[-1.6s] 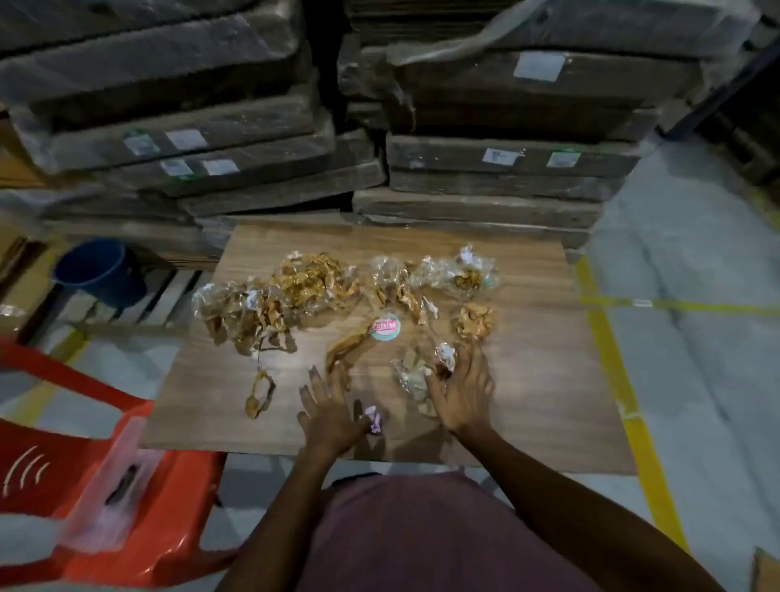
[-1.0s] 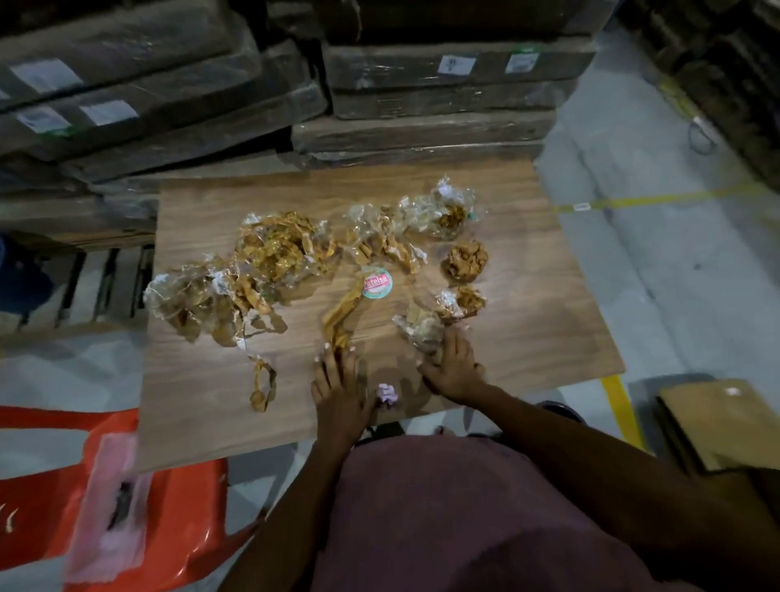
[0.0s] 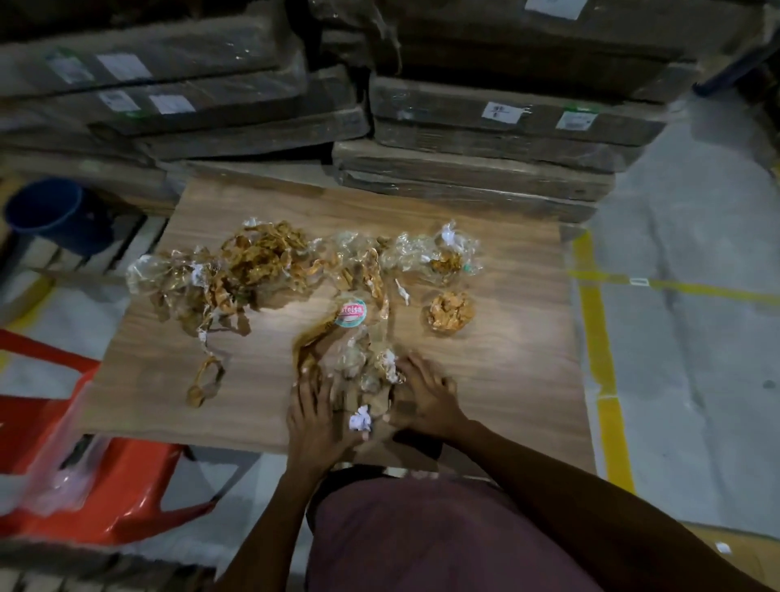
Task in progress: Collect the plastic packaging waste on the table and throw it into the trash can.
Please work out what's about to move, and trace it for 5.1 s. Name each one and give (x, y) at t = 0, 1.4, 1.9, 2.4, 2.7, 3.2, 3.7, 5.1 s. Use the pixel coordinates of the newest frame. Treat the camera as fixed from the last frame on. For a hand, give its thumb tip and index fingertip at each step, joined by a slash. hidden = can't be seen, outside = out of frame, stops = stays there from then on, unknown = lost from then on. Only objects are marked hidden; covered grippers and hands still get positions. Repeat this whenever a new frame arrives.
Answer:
bunch of clear wrap, tape and white paper: (366, 370) (365, 347) (371, 351) (359, 347) (364, 342) (374, 343) (385, 324) (401, 316)
left hand: (373, 432)/(331, 380) (325, 326)/(307, 302) (337, 344)/(327, 337) (335, 383)/(314, 325) (349, 397)/(337, 319) (377, 383)/(364, 317) (387, 351)/(380, 302) (354, 294)/(354, 270)
right hand: (384, 418)/(397, 359) (372, 393)/(415, 357) (379, 411)/(414, 368) (363, 407)/(403, 340) (370, 401)/(394, 333) (361, 379)/(379, 324) (380, 368)/(379, 361) (417, 331)/(437, 340)

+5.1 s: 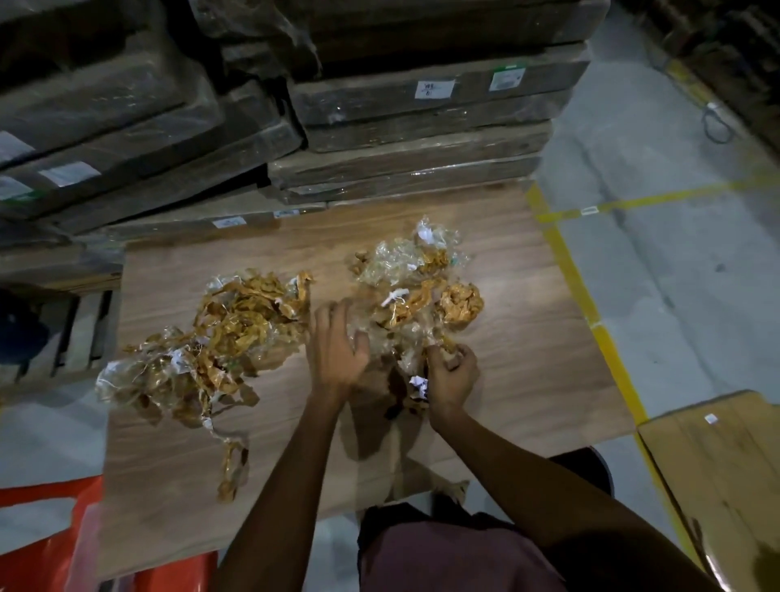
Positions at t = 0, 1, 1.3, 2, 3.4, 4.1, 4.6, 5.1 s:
bunch of clear wrap, tape and white paper: (412, 336) (393, 348) (448, 344) (703, 430) (566, 488) (560, 477) stops
left hand: (360, 331)/(349, 305) (373, 335)/(388, 330) (415, 326)/(446, 329) (727, 434)/(710, 408) (579, 481)/(580, 456) (617, 483)/(626, 478) (554, 443)/(562, 439) (386, 411)/(380, 392)
right hand: (431, 345)/(452, 345) (398, 335)/(411, 314) (457, 344)/(479, 321) (753, 455)/(743, 436) (630, 492)/(601, 488) (642, 505)/(638, 499) (630, 491)/(625, 482) (464, 396)/(467, 383)

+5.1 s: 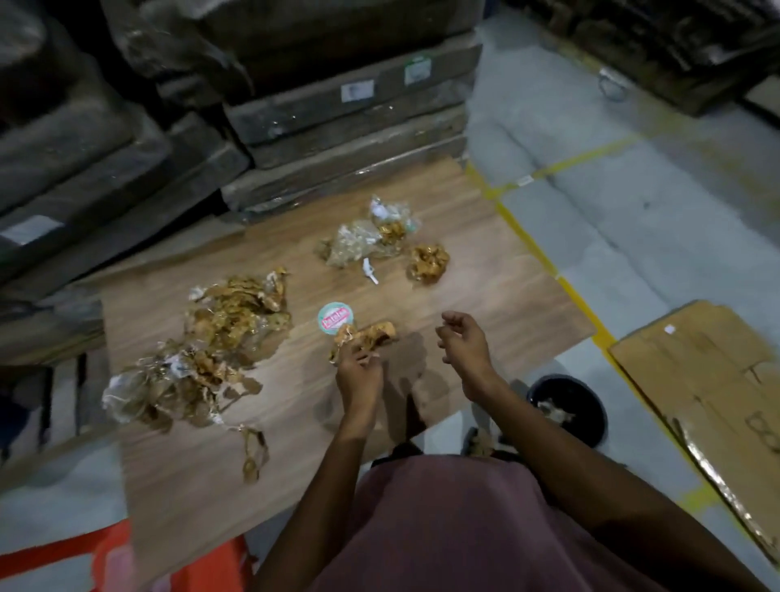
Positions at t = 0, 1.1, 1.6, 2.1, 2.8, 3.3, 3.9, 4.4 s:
crumpled clear plastic bundle with tape: (370, 234) (370, 234) (369, 241) (388, 275) (394, 272) (417, 255) (566, 288) (677, 318)
brown tape ball: (428, 262) (428, 262) (428, 262) (415, 310) (415, 309) (429, 311) (546, 348) (655, 373)
twisted brown tape piece: (363, 338) (395, 305) (391, 302) (408, 329) hidden hidden hidden hidden
left hand: (378, 357)/(369, 342) (379, 285)/(357, 262) (362, 235)/(343, 228) (380, 288)/(363, 276) (390, 280)/(382, 269) (418, 264)/(407, 243) (568, 288)/(554, 265) (681, 315)/(662, 300)
right hand: (441, 326)/(442, 316) (430, 218)/(426, 220) (383, 231)/(375, 224) (417, 265)/(409, 254) (412, 274)/(401, 273) (427, 262)/(424, 243) (579, 289)/(576, 270) (692, 321)/(686, 309)

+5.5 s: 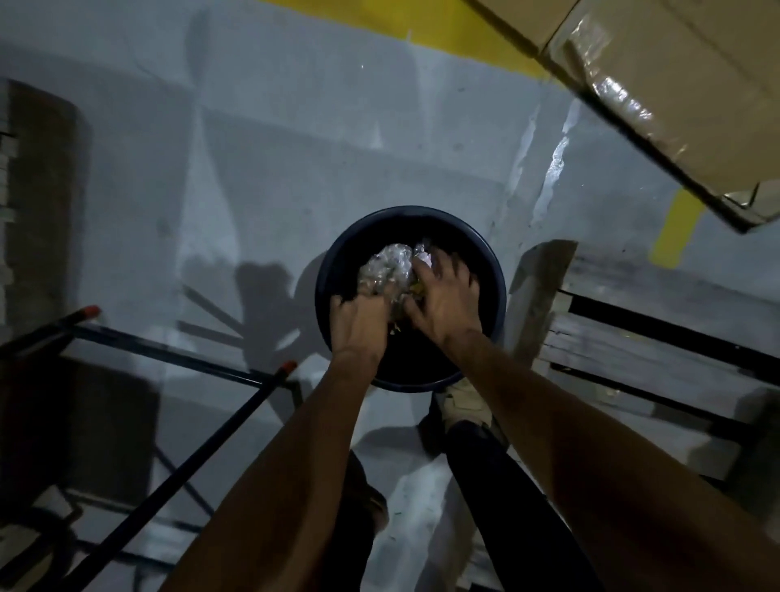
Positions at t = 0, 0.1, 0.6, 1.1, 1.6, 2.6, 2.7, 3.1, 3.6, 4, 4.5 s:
crumpled clear plastic bundle with tape: (397, 276) (397, 280) (406, 336) stops
left hand: (375, 305)/(380, 291) (369, 301)/(373, 306) (360, 336)/(365, 343) unknown
right hand: (405, 297)/(417, 254) (410, 304)/(414, 256) (431, 314)/(436, 269) unknown

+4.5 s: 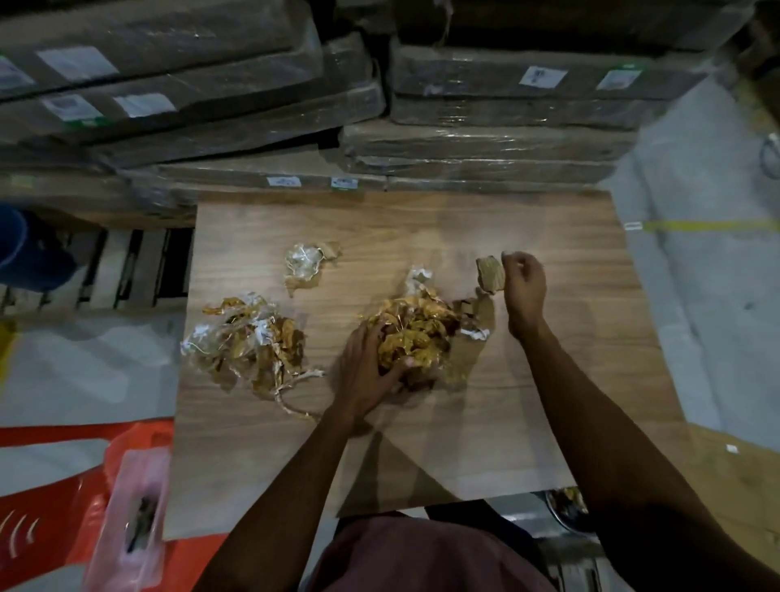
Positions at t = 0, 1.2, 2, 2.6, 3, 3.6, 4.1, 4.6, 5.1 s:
large tangle of brown tape: (417, 333) (445, 344) (661, 427) outside outside (623, 499) (580, 483) (573, 486) (573, 486)
left hand: (411, 358)/(381, 320) (449, 343)/(444, 322) (693, 437)/(684, 401) outside outside (651, 492)/(625, 478) (606, 490)/(581, 465) (637, 490)/(623, 486) (723, 513)/(721, 519)
right hand: (502, 256)/(498, 265) (464, 343)/(458, 336) (721, 442)/(701, 423) outside outside (665, 519)/(638, 501) (618, 500)/(598, 494) (653, 508)/(626, 500) (748, 530)/(734, 520)

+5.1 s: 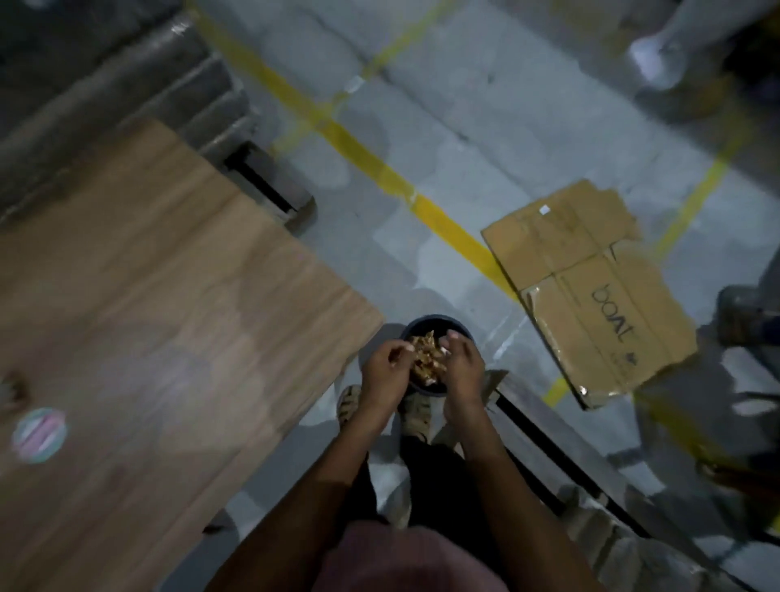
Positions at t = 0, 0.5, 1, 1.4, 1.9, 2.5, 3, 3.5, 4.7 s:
small twisted clear plastic scrap: (10, 391) (10, 391) (10, 391) (10, 391) outside outside outside hidden hidden
left hand: (410, 348)/(415, 353) (229, 405)/(234, 403) outside outside outside outside outside outside outside
right hand: (450, 337)/(442, 336) (290, 342)/(279, 336) outside outside outside outside outside outside outside

